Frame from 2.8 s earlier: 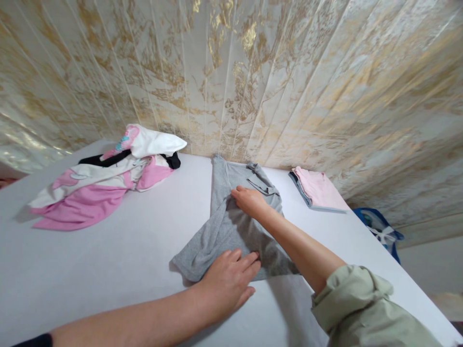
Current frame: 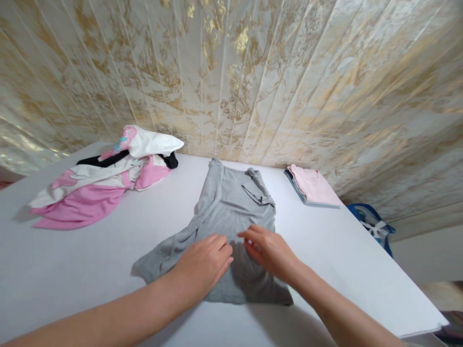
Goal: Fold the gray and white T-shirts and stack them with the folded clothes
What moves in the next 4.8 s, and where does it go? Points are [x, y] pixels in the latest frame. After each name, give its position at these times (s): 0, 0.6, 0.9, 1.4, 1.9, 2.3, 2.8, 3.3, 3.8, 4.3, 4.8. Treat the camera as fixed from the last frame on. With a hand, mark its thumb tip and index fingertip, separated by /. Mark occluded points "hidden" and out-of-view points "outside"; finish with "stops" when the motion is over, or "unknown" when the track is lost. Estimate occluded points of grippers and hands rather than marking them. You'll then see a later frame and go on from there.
gray T-shirt: [233, 227] [225, 227] [226, 225] [227, 223] [226, 222] [227, 223] [230, 224] [232, 223] [230, 226] [228, 223] [221, 236]
left hand: [228, 260]/[227, 263] [250, 276]/[252, 242] [250, 275]/[251, 242] unknown
right hand: [247, 242]/[238, 238] [235, 173]/[233, 169] [236, 169]/[234, 169] [239, 163]/[236, 162] [224, 187]/[223, 183] [222, 173]/[223, 167] [240, 181]/[240, 174] [266, 226]/[261, 215] [242, 208]/[239, 198] [228, 193]/[227, 187] [218, 188]/[220, 182]

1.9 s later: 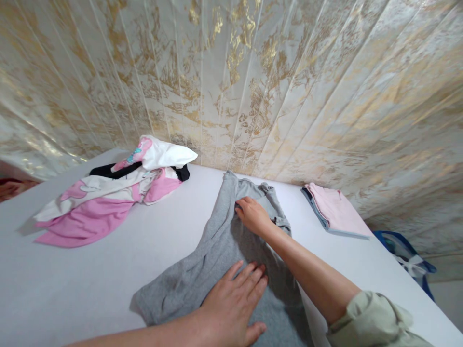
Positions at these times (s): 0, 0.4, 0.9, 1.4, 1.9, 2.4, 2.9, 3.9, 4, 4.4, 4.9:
gray T-shirt: [239, 247] [238, 246] [242, 249] [245, 249] [243, 253] [240, 248] [234, 266] [243, 265] stops
left hand: [269, 331]/[269, 280] [270, 330]/[268, 281] [271, 331]/[273, 287] [263, 329]/[274, 290] outside/[283, 302] outside/[282, 303] [186, 272]/[184, 266] [214, 337]/[226, 320] outside/[232, 328] [212, 316]/[214, 309] [231, 290]/[230, 252]
right hand: [238, 206]/[237, 200] [236, 189]/[236, 182] [256, 200]/[255, 191] [286, 259]/[279, 243] [257, 233]/[254, 220] [242, 213]/[240, 205] [231, 207]/[233, 198] [237, 205]/[230, 197] [238, 208]/[231, 201] [237, 211]/[231, 199] [243, 223]/[238, 213]

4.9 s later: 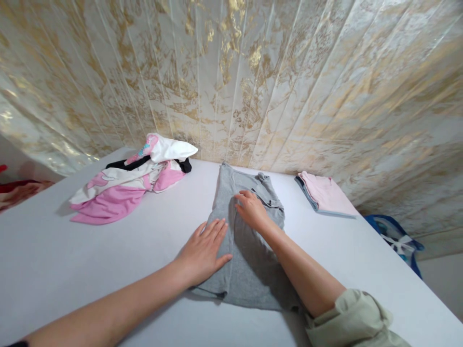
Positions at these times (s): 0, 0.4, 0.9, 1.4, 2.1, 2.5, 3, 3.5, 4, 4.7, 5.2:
gray T-shirt: [242, 236] [245, 234] [243, 235] [244, 237] [245, 237] [244, 236] [244, 237] [240, 237] [239, 235] [233, 232] [234, 232]
left hand: [230, 254]/[228, 227] [240, 244]/[237, 224] [252, 226]/[249, 209] [251, 226]/[250, 210] [251, 226]/[249, 210] [251, 226]/[249, 210] [251, 226]/[249, 210] [250, 225]/[249, 210] [249, 211]/[253, 204] [243, 201]/[248, 199] [240, 230]/[237, 232]
right hand: [239, 205]/[235, 197] [282, 202]/[280, 199] [281, 201]/[276, 202] [279, 199]/[279, 194] [271, 192]/[273, 195] [267, 189]/[271, 193] [258, 182]/[260, 183] [272, 210]/[269, 212] [280, 268]/[281, 265] [249, 300]/[240, 276] [248, 292]/[239, 283]

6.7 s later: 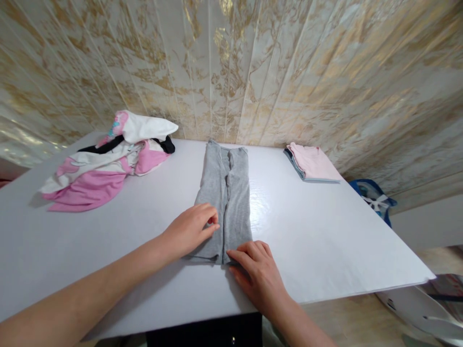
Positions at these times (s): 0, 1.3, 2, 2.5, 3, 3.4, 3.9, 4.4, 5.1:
left hand: [217, 225]/[214, 227] [181, 262]/[183, 258] [220, 190]/[222, 189] [221, 183]/[223, 184] [215, 170]/[218, 168] [214, 170]/[216, 167] [207, 164]/[206, 164] [204, 166]/[206, 164] [215, 163]/[214, 165]
right hand: [235, 264]/[227, 254] [229, 267]/[216, 253] [233, 175]/[227, 172] [229, 170]/[227, 172] [231, 169]/[226, 168] [222, 170]/[218, 168] [221, 170]/[220, 168] [227, 169]/[224, 168] [225, 168]/[220, 166]

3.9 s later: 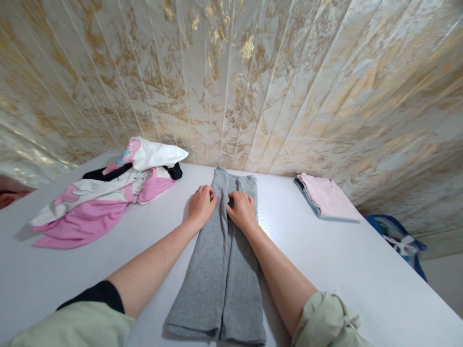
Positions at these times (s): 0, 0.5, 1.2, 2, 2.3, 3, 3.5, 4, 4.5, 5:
left hand: [215, 195]/[214, 194] [211, 197]/[214, 194] [224, 195]/[223, 197] [207, 189]/[208, 192] [207, 189]/[208, 193] [213, 191]/[213, 193] [214, 192]/[214, 193] [214, 192]/[214, 193] [218, 194]/[218, 194] [228, 205]/[230, 202]
right hand: [230, 202]/[228, 200] [236, 201]/[232, 200] [234, 201]/[229, 197] [235, 202]/[227, 192] [233, 203]/[225, 196] [232, 203]/[225, 197] [232, 203]/[224, 197] [231, 203]/[224, 198] [228, 177]/[224, 174] [234, 178]/[231, 178]

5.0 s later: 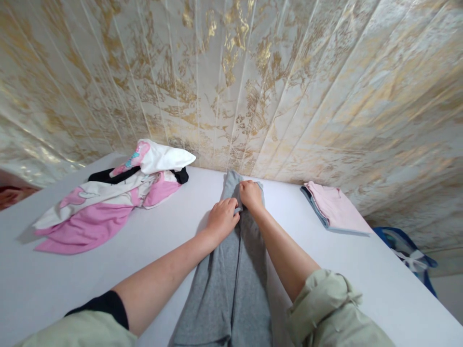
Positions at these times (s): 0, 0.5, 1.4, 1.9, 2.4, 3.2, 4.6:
left hand: [235, 213]/[238, 210] [234, 217]/[238, 210] [232, 215]/[235, 212] [236, 217]/[236, 209] [236, 207]/[239, 208] [235, 210]/[241, 208] [219, 262]/[220, 260]
right hand: [242, 184]/[238, 184] [255, 188]/[250, 183] [249, 183]/[247, 180] [247, 215]/[244, 211] [248, 219]/[246, 216] [245, 218]/[244, 210] [244, 221]/[245, 212]

